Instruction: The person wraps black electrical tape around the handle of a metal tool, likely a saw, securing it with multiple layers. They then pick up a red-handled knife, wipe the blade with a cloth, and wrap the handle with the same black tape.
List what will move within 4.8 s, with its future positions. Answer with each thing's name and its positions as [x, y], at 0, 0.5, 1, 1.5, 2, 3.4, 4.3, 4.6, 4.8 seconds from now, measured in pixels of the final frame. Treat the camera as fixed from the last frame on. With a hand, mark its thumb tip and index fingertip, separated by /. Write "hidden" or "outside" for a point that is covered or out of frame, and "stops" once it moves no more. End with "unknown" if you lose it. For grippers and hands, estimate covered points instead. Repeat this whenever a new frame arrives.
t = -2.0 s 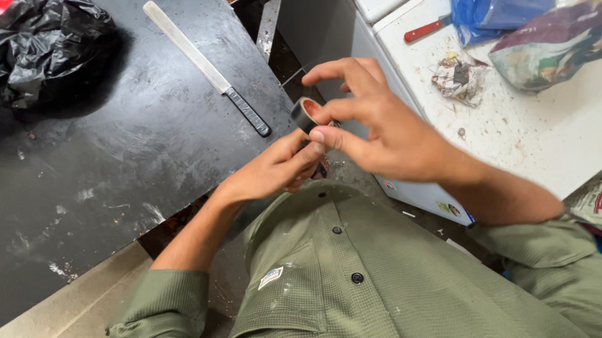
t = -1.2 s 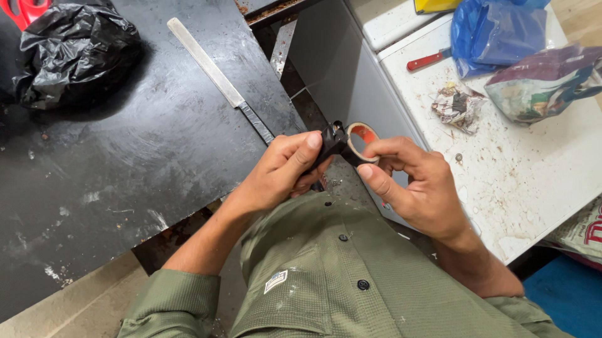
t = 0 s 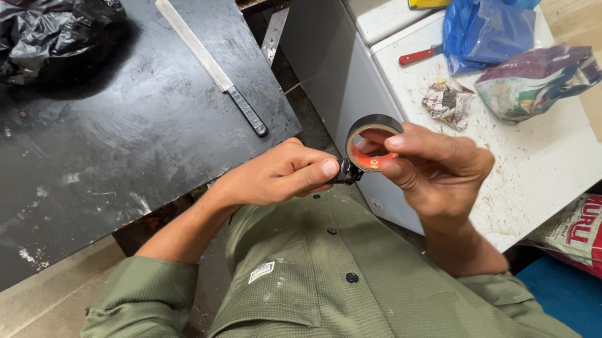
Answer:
roll of black electrical tape: [374, 143] [345, 144] [331, 120] [326, 139] [312, 160] [293, 176] [308, 152] [318, 135] [327, 137]
long serrated knife with black taped handle: [344, 173] [357, 174] [334, 144] [312, 116] [304, 122] [295, 133] [299, 136] [327, 151] [338, 163]
left hand: [331, 167]/[307, 189] [344, 176]/[344, 183] [318, 134]/[321, 118] [309, 134]/[317, 111] [289, 131]/[302, 108] [291, 146]/[294, 127] [292, 142]/[279, 129] [317, 153]/[296, 144] [335, 168]/[309, 153]
right hand: [386, 165]/[391, 139] [359, 155]/[357, 130] [334, 166]/[315, 144] [325, 178]/[356, 157] [314, 187]/[328, 154] [294, 207]/[291, 195] [310, 178]/[305, 159] [360, 136]/[330, 129] [363, 106]/[339, 126]

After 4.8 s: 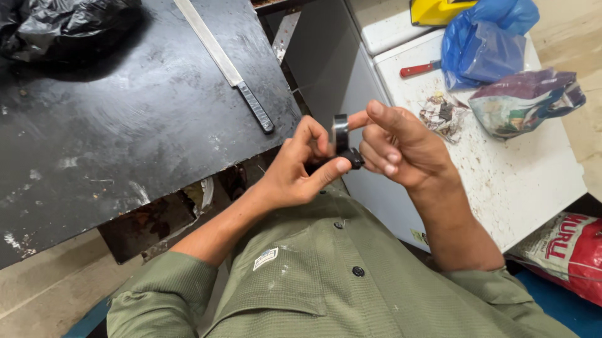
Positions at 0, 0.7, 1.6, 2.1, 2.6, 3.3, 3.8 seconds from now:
roll of black electrical tape: [340, 134] [369, 139] [343, 181] [352, 177] [361, 151] [356, 182] [353, 167]
long serrated knife with black taped handle: [350, 160] [341, 145] [335, 144] [340, 159] [361, 173] [346, 162] [365, 181]
left hand: [346, 165]/[321, 148] [341, 150]/[317, 133] [320, 136]/[303, 125] [330, 144]/[313, 126] [368, 178]/[343, 155] [338, 161]/[322, 147] [359, 182]/[340, 169]
right hand: [378, 107]/[353, 124] [379, 150]/[374, 151] [354, 201]/[345, 196] [352, 199]/[345, 185] [386, 156]/[358, 153] [386, 161]/[347, 192] [373, 119]/[351, 165]

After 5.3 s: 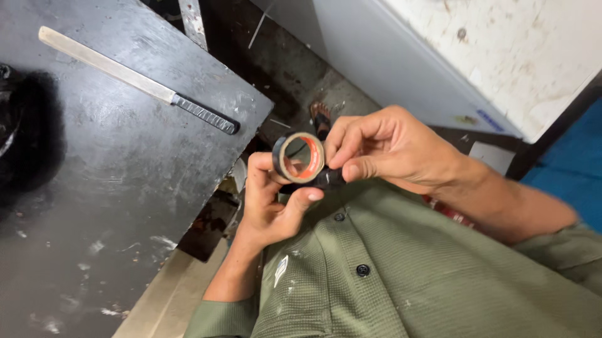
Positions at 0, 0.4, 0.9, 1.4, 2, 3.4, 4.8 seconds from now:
roll of black electrical tape: [298, 158] [300, 176] [337, 195] [448, 202] [328, 80] [329, 101] [312, 106]
long serrated knife with black taped handle: [328, 178] [331, 195] [370, 202] [496, 206] [317, 126] [289, 106] [309, 133]
left hand: [318, 193]/[289, 164] [319, 207]/[292, 179] [367, 217]/[363, 189] [462, 231]/[465, 200] [334, 129]/[295, 95] [286, 120]/[267, 131] [308, 151]/[283, 157]
right hand: [351, 175]/[340, 165] [346, 154]/[338, 165] [401, 131]/[390, 150] [581, 125]/[474, 124] [332, 108]/[334, 90] [355, 80]/[320, 118] [308, 97]/[312, 109]

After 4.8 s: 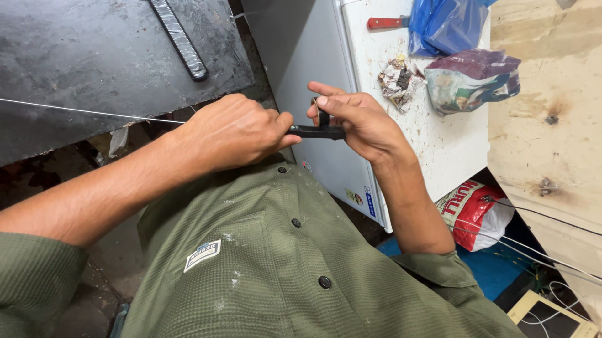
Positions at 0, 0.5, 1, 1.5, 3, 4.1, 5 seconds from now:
roll of black electrical tape: [322, 113] [335, 91] [354, 119] [341, 137] [328, 142] [313, 127] [293, 128]
long serrated knife with black taped handle: [310, 131] [306, 92] [342, 99] [339, 107] [342, 114] [309, 102] [308, 148]
left hand: [298, 146]/[264, 133] [301, 103]/[270, 100] [323, 116]/[282, 111] [318, 115]/[307, 99] [335, 117]/[310, 117] [296, 113]/[285, 98] [293, 162]/[295, 137]
right hand: [327, 103]/[317, 115] [337, 110]/[321, 111] [359, 124]/[348, 136] [347, 120]/[342, 111] [359, 153]/[305, 117] [330, 139]/[300, 145] [319, 116]/[292, 129]

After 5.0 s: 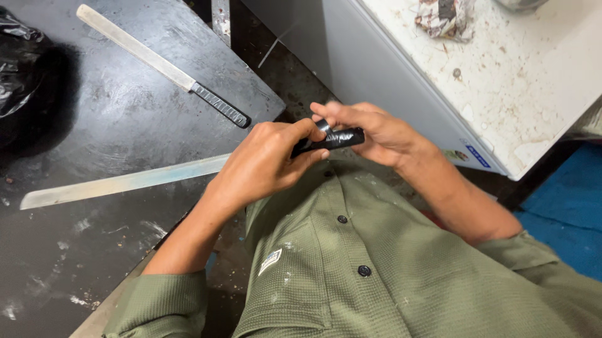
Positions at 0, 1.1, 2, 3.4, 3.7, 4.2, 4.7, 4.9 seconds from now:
roll of black electrical tape: [323, 127] [327, 94] [319, 114] [313, 123] [336, 137] [348, 149] [334, 152] [348, 175]
long serrated knife with black taped handle: [331, 140] [321, 118] [331, 126] [334, 121] [333, 118] [342, 127] [354, 165] [358, 186]
left hand: [323, 159]/[316, 137] [302, 118]/[290, 127] [311, 137]/[293, 144] [315, 141]/[299, 138] [302, 130]/[294, 139] [309, 135]/[303, 148] [321, 171]/[311, 175] [329, 186]/[316, 185]
right hand: [336, 104]/[325, 127] [327, 110]/[325, 110] [333, 88]/[321, 113] [327, 147]/[325, 131] [331, 155]/[338, 148] [342, 163]/[352, 161] [335, 151]/[321, 133] [359, 119]/[334, 105]

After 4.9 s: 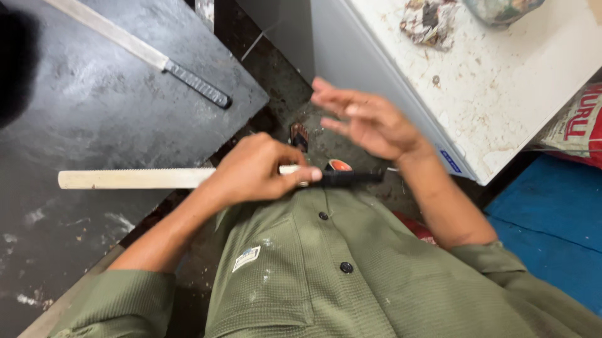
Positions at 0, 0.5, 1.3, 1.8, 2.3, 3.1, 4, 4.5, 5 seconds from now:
roll of black electrical tape: [338, 167] [313, 153] [332, 153] [339, 139] [339, 114] [312, 135] [348, 133] [365, 133] [360, 109]
long serrated knife with black taped handle: [346, 178] [329, 121] [340, 109] [335, 112] [348, 140] [331, 158] [341, 123] [356, 108] [353, 141]
left hand: [318, 177]/[304, 176] [286, 129]/[275, 159] [301, 116]/[273, 157] [299, 119]/[277, 160] [316, 147]/[286, 174] [311, 164]/[289, 167] [320, 148]/[301, 157] [335, 124]/[325, 139] [335, 152]/[320, 152]
right hand: [351, 112]/[326, 97] [335, 162]/[318, 143] [362, 149]/[342, 163] [372, 107]/[312, 144] [355, 105]/[338, 118] [307, 144]/[303, 128] [351, 149]/[354, 130] [378, 154]/[379, 135] [443, 120]/[366, 92]

